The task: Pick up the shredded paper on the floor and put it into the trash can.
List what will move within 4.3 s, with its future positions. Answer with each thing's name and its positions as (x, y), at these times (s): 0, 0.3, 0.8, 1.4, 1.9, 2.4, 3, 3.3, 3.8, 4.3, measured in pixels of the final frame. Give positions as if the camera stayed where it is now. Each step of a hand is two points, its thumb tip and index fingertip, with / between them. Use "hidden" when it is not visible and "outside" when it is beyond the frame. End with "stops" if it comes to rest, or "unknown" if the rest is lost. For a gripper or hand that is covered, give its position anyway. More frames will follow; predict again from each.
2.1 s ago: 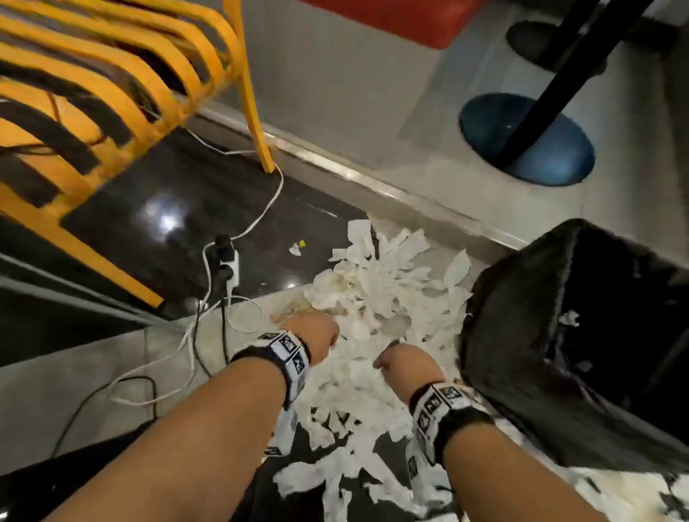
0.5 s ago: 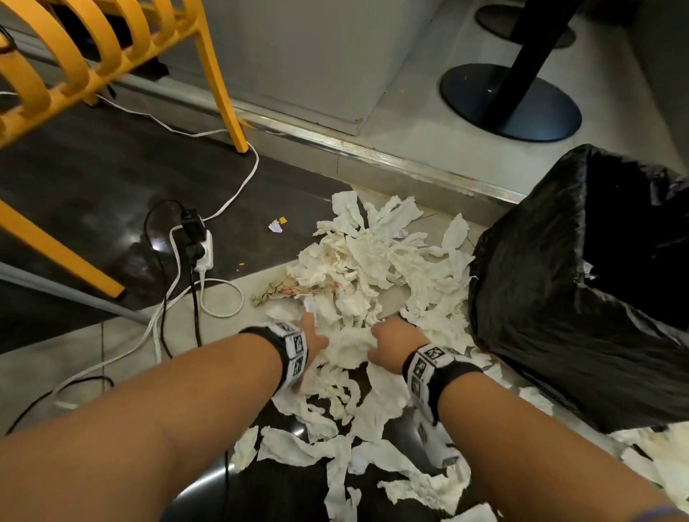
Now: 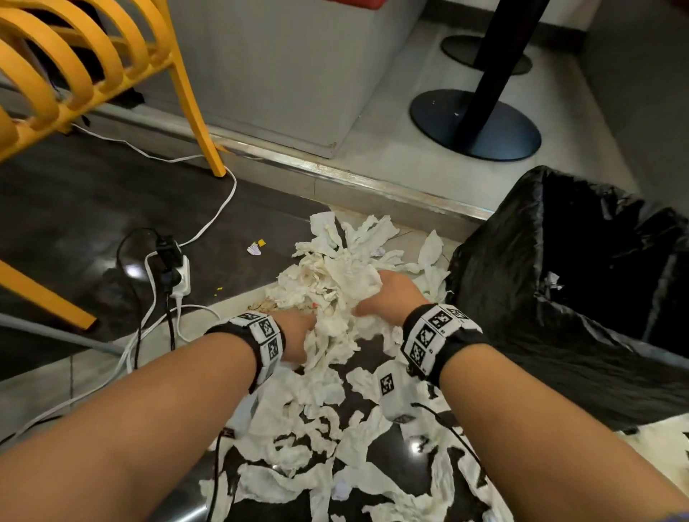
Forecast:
wad of white shredded paper: (353, 282) (413, 210) (665, 202) (619, 311) hidden hidden hidden hidden hidden hidden
wad of white shredded paper: (323, 342) (313, 388) (335, 330) (678, 196) (611, 246) (557, 286) stops
bunch of white paper shreds: hidden hidden hidden hidden hidden (281, 430) (283, 407) (234, 503) (254, 479) outside
bunch of white paper shreds: hidden hidden hidden hidden hidden hidden (321, 374) outside (306, 437) (322, 458)
left hand: (302, 357)/(310, 328) (291, 410)/(300, 376) (326, 325)/(337, 315) outside (369, 298)/(372, 283) (264, 450)/(292, 400) (268, 402)/(282, 393) outside/(233, 468) (244, 461)/(253, 458) outside
right hand: (352, 305)/(360, 288) (392, 224)/(392, 218) (622, 176)/(658, 173) outside (494, 177)/(482, 169) (303, 408)/(295, 375) (327, 381)/(322, 366) outside/(277, 512) (300, 426)/(322, 424) outside/(314, 500)

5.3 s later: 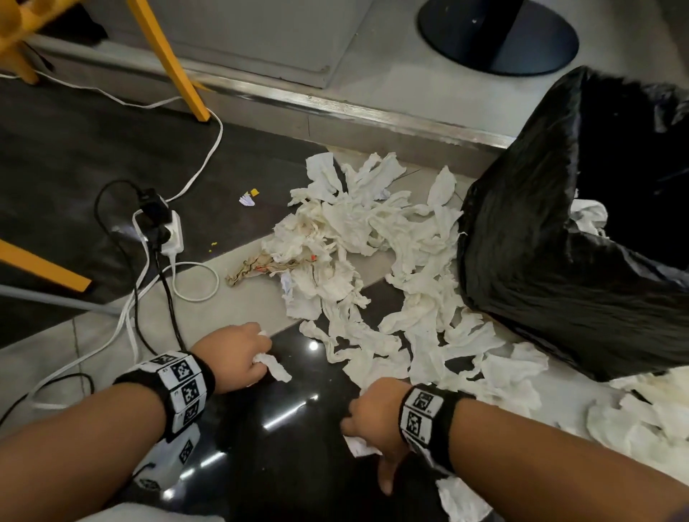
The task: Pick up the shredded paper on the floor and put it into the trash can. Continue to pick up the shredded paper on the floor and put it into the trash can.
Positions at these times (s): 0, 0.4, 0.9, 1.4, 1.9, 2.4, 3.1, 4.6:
bunch of white paper shreds: (269, 364) (280, 335) (298, 288) (299, 305) (300, 322) (343, 363) (297, 313) outside
bunch of white paper shreds: (361, 444) (360, 377) (360, 299) (339, 301) (360, 271) (401, 269) (374, 295) hidden
left hand: (265, 362)/(261, 356) (264, 323)/(275, 318) (272, 293)/(310, 261) (294, 303)/(294, 296) (298, 311)/(293, 316) (330, 371)/(367, 358) (297, 314)/(295, 312) outside
right hand: (382, 479)/(353, 424) (361, 406)/(362, 400) (378, 283)/(372, 283) (339, 326)/(340, 310) (366, 271)/(358, 259) (407, 280)/(403, 270) (374, 299)/(375, 285) outside

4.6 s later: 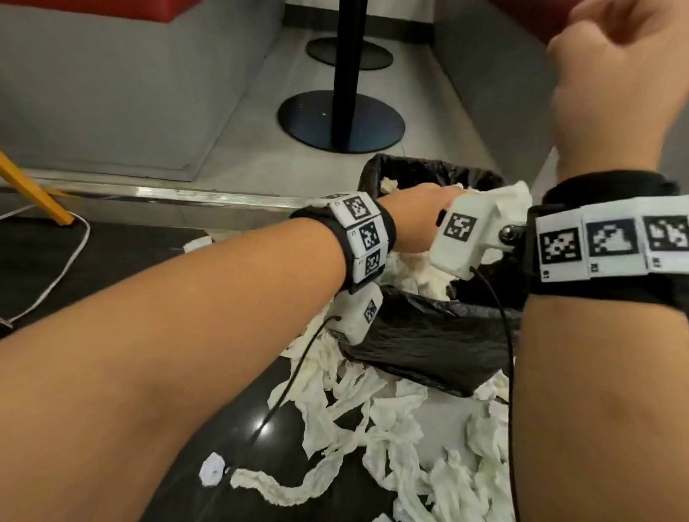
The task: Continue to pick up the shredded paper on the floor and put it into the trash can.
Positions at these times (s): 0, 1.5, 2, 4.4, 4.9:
twisted white paper scraps: hidden (155, 394) (139, 320) (120, 455) outside
bunch of white paper strips: hidden (227, 351) (228, 336) hidden hidden
left hand: (455, 239)/(466, 210) (150, 391)/(147, 396) (126, 320)/(120, 318) (107, 451)/(109, 441) outside
right hand: (568, 26)/(575, 11) (242, 366)/(243, 335) (256, 327)/(260, 332) unknown

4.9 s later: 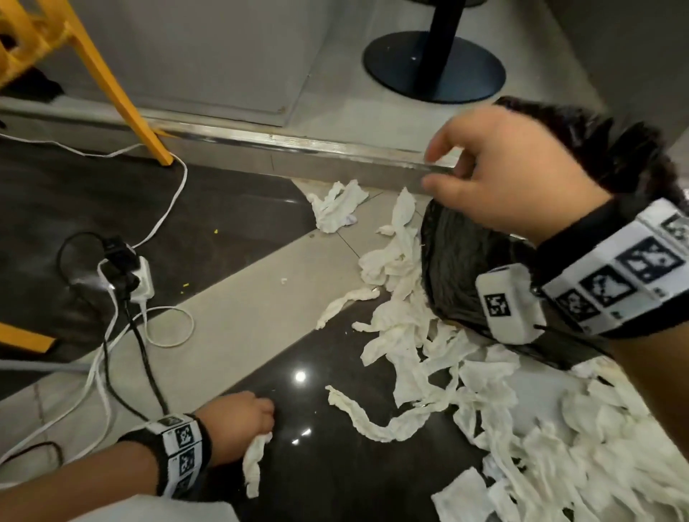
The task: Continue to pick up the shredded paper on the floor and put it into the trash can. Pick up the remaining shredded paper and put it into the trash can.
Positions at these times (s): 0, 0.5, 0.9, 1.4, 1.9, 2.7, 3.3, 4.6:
twisted white paper scraps: (255, 457) (670, 139) hidden hidden hidden hidden hidden hidden
crumpled white paper clump: (337, 206) (337, 206) (337, 206) (337, 206) (338, 202) (356, 314) (395, 348) (516, 114)
crumpled white paper clump: (390, 264) (390, 264) (390, 264) (390, 264) (389, 256) (401, 247) (412, 230) hidden
left hand: (261, 436)/(257, 436) (637, 157)/(619, 142) (632, 225)/(650, 139) (314, 232)/(316, 207) (343, 243)/(342, 213) (341, 320)/(346, 312) (377, 357)/(400, 361) (524, 101)/(519, 95)
right hand: (419, 180)/(421, 165) (425, 398)/(423, 392) (393, 342)/(392, 339) (414, 284)/(411, 277) (383, 268)/(386, 234) (403, 231)/(401, 239) (419, 219)/(425, 206) (671, 137)/outside

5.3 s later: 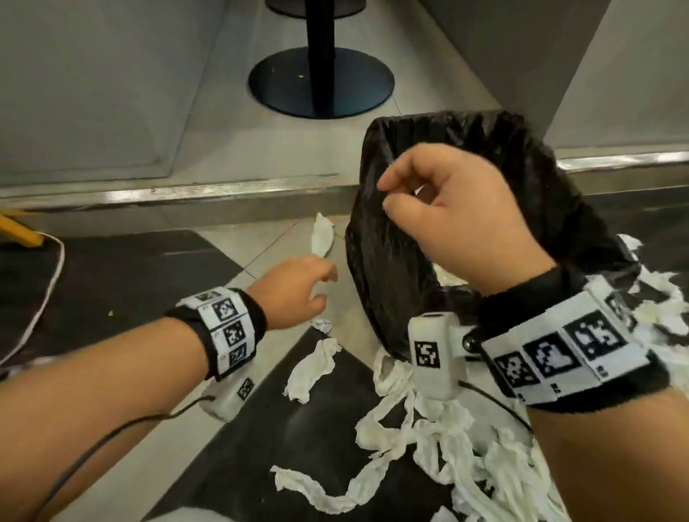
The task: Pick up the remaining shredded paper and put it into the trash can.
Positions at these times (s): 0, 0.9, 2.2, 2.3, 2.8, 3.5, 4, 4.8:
bunch of white paper strips: (312, 369) hidden (380, 465) (370, 482) (406, 519) outside outside (425, 521)
bunch of white paper shreds: (322, 237) (313, 236) (389, 373) (383, 380) (405, 393) (498, 435) outside (542, 468)
left hand: (327, 294)/(339, 276) (242, 368)/(264, 345) (363, 466)/(356, 452) (353, 474)/(342, 464) (374, 486)/(367, 479) outside/(395, 519) (404, 516)/(402, 511) outside/(465, 483)
right hand: (392, 192)/(380, 185) (307, 268)/(301, 259) (422, 396)/(393, 370) (402, 408)/(367, 378) (403, 408)/(408, 387) (480, 422)/(485, 408) outside (550, 456)/(513, 447)

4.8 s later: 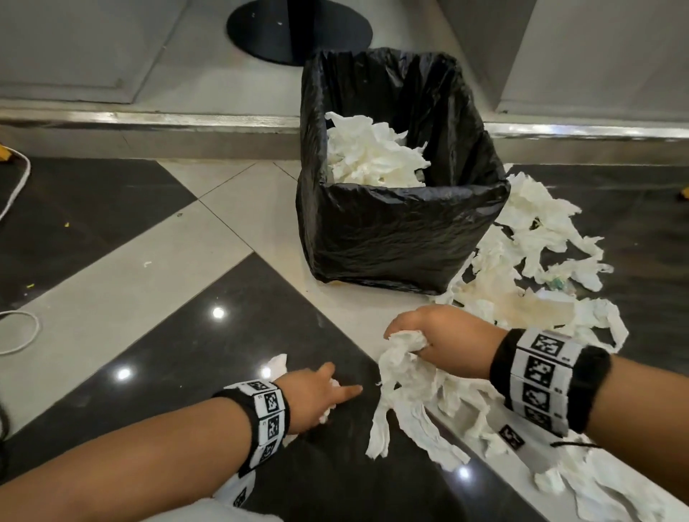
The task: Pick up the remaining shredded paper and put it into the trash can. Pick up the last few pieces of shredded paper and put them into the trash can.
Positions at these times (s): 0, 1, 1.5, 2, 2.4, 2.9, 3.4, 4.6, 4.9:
bunch of white paper strips: (307, 396) (254, 31) hidden hidden hidden hidden hidden hidden hidden
handful of white paper strips: hidden (403, 406) (403, 406) (403, 406) (421, 419) (414, 403) (479, 409) (365, 344) (436, 62)
handful of white paper shreds: hidden hidden (466, 347) (466, 347) (454, 355) (459, 326) (501, 317) (470, 317) (511, 283)
left hand: (321, 411)/(359, 382) (285, 19)/outside (466, 120)/(495, 59) (434, 314)/(433, 307) (416, 426)/(425, 384) (411, 383)/(422, 376) (480, 413)/(497, 391) (402, 328)/(383, 343) (479, 35)/(450, 19)
right hand: (411, 342)/(384, 336) (466, 23)/(472, 59) (615, 203)/(606, 213) (514, 318)/(497, 318) (475, 367)/(445, 335) (489, 320)/(476, 308) (529, 317)/(530, 316) (466, 328)/(487, 326) (520, 301)/(527, 285)

